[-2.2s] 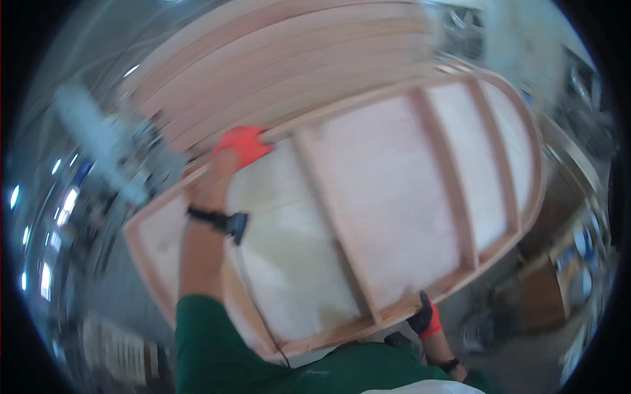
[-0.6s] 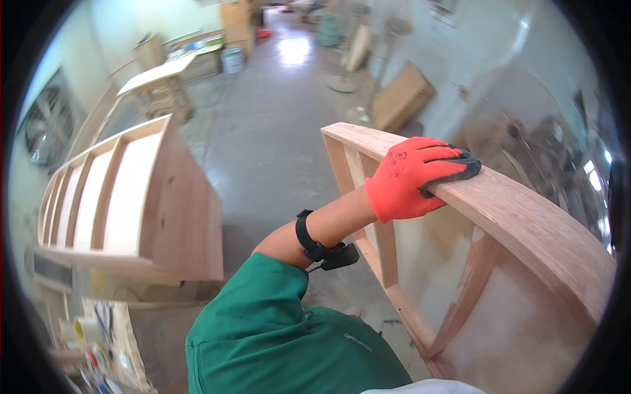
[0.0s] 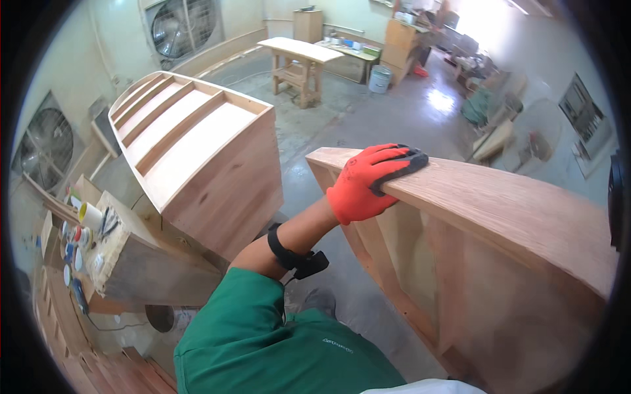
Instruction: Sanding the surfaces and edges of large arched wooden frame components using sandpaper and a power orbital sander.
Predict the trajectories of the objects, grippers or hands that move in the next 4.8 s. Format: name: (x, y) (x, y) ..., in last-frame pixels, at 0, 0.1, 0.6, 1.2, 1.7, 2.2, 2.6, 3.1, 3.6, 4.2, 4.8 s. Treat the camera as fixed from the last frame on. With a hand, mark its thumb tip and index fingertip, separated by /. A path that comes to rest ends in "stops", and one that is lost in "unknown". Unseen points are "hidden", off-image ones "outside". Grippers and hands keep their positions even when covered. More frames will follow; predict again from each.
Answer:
large arched wooden frame: (473, 266) (464, 227) (448, 124) (398, 56) (370, 47) (351, 40) (321, 28) (298, 26) (293, 27) (310, 5) (302, 13)
left hand: (401, 192)/(416, 160) (383, 159)/(392, 126) (367, 96)/(371, 77) (343, 63)/(337, 51) (331, 51)/(325, 41) (339, 27)/(335, 20) (344, 11)/(338, 6) (333, 4)/outside (311, 5)/(305, 1) (309, 3)/outside (315, 6)/(312, 3)
right hand: (461, 386)/(450, 381) (485, 347)/(473, 343) (504, 242)/(507, 243) (467, 108)/(464, 107) (410, 77)/(408, 76) (371, 74)/(368, 73) (336, 58)/(333, 61) (309, 56)/(307, 60) (287, 51)/(287, 55) (326, 59)/(323, 61) (345, 54)/(344, 57)

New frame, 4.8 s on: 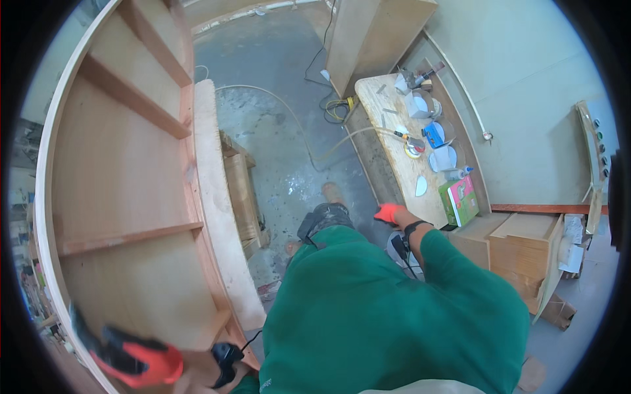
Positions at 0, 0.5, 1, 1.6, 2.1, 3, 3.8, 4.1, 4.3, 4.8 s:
large arched wooden frame: (128, 202) (100, 209) (101, 215) (132, 224) (124, 272) (135, 240) (150, 222) (137, 239) (135, 231) (129, 181)
orbital sander with yellow pad: (414, 146) (414, 146) (410, 153) (303, 77) (195, 173) (185, 170) (188, 195) (202, 211) (230, 191) (208, 78)
right hand: (375, 218)/(378, 210) (411, 157)/(414, 155) (412, 159)/(411, 165) (316, 92)/(315, 70) (205, 166)/(187, 149) (198, 171)/(184, 162) (202, 199)/(189, 195) (211, 212)/(198, 205) (236, 191)/(221, 175) (214, 80)/(214, 66)

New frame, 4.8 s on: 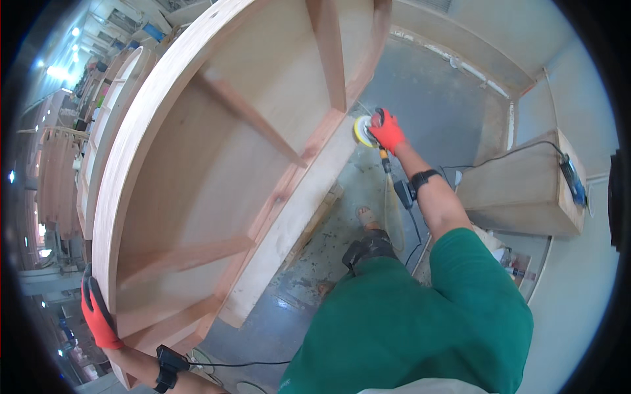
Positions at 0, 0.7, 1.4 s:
large arched wooden frame: (222, 167) (241, 157) (243, 159)
orbital sander with yellow pad: (367, 130) (353, 95) (353, 93)
right hand: (371, 129)/(382, 112) (351, 95)/(352, 89) (356, 97)/(353, 84)

